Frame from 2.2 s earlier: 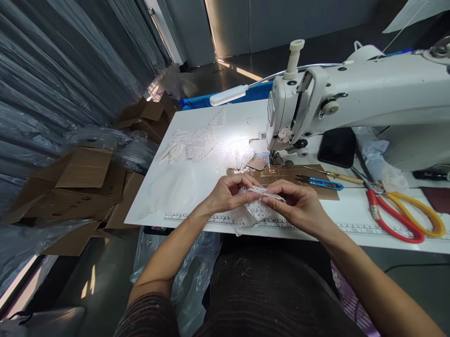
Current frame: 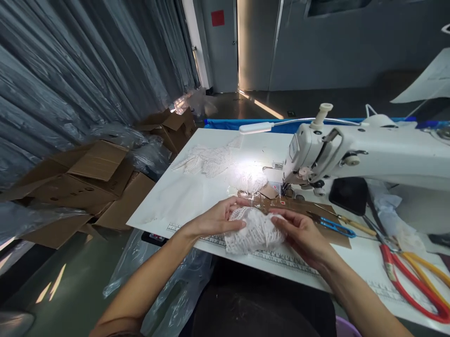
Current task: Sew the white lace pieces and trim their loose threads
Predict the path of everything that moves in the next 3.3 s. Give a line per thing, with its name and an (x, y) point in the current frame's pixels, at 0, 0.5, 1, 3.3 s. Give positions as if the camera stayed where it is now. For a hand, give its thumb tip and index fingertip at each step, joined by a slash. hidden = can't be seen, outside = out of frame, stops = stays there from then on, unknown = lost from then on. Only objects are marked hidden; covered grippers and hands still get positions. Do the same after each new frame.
white lace piece: (253, 231) (238, 174) (246, 184) hidden
stack of white lace pieces: (249, 178) (247, 177) (244, 176) (247, 300)
sheer white fabric piece: (179, 195) (179, 195) (179, 195) (198, 192)
left hand: (250, 225)/(253, 204) (216, 189)/(226, 195) (241, 175)/(237, 174) (241, 332)/(252, 300)
right hand: (273, 218)/(269, 212) (246, 163)/(248, 159) (257, 185)/(259, 169) (190, 196)/(194, 199)

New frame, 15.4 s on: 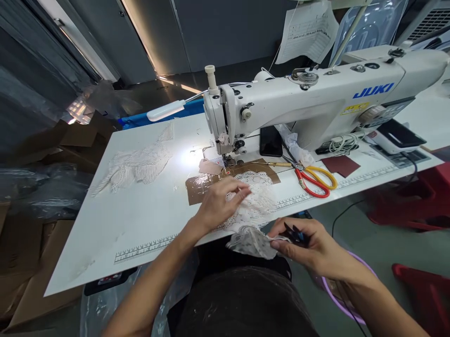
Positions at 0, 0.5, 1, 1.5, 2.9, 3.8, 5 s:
blue thread snips: (296, 235) (292, 246) (288, 238) (212, 232) (240, 235) (226, 232) (229, 237)
white lace piece: (252, 242) (265, 254) (267, 249) (205, 259) (205, 230) (206, 234) (209, 239)
white lace piece: hidden hidden (244, 201) (153, 242) (191, 217) stops
left hand: (251, 196)/(252, 195) (250, 192)/(250, 190) (252, 190)/(251, 189) (157, 220)/(156, 204) (213, 227)/(204, 229) (218, 226)/(211, 212) (220, 229)/(214, 216)
right hand: (269, 246)/(269, 251) (270, 251)/(263, 256) (270, 247)/(264, 250) (191, 247)/(195, 247) (214, 246)/(222, 244) (231, 233)/(232, 262) (234, 236)/(233, 268)

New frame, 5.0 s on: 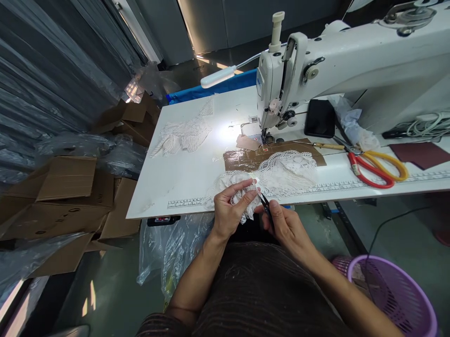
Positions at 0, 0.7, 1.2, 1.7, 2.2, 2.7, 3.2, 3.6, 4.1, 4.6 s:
white lace piece: (245, 200) (246, 202) (247, 201) (246, 201) (248, 201) (248, 199) (249, 201) (247, 200) (248, 198) (239, 191)
left hand: (257, 194)/(251, 182) (260, 196)/(257, 186) (259, 191)/(254, 181) (258, 192)/(254, 181) (259, 194)/(256, 183) (259, 198)/(256, 181) (259, 194)/(255, 180) (257, 193)/(251, 179) (259, 193)/(253, 178) (243, 191)/(224, 169)
right hand: (270, 203)/(264, 230) (271, 198)/(266, 227) (270, 199)/(268, 228) (271, 199)/(268, 228) (271, 199)/(267, 226) (265, 201)/(267, 223) (267, 201)/(262, 222) (267, 202)/(260, 221) (268, 199)/(259, 219) (252, 202)/(256, 200)

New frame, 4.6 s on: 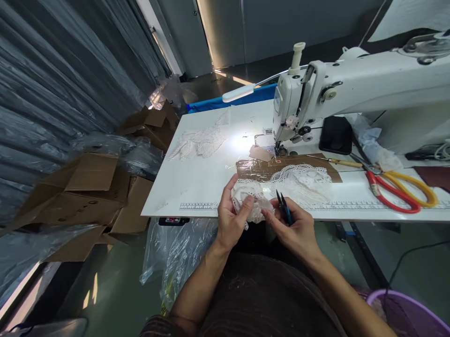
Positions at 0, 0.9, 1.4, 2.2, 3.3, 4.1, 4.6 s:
blue thread snips: (284, 208) (280, 208) (298, 215) (292, 202) (320, 211) (305, 207) (292, 224)
white lace piece: (251, 199) (251, 210) (267, 203) (271, 203) (264, 200) (278, 217) (267, 205)
left hand: (256, 199)/(238, 177) (246, 200)/(249, 205) (279, 196)/(268, 192) (284, 195)/(277, 184) (249, 182)/(260, 183) (258, 207)/(271, 180) (277, 196)/(267, 182)
right hand: (264, 212)/(268, 210) (261, 210)/(264, 212) (287, 214)/(283, 211) (300, 208)/(292, 228) (290, 209)/(290, 210) (282, 204)/(283, 211) (277, 217)/(277, 218)

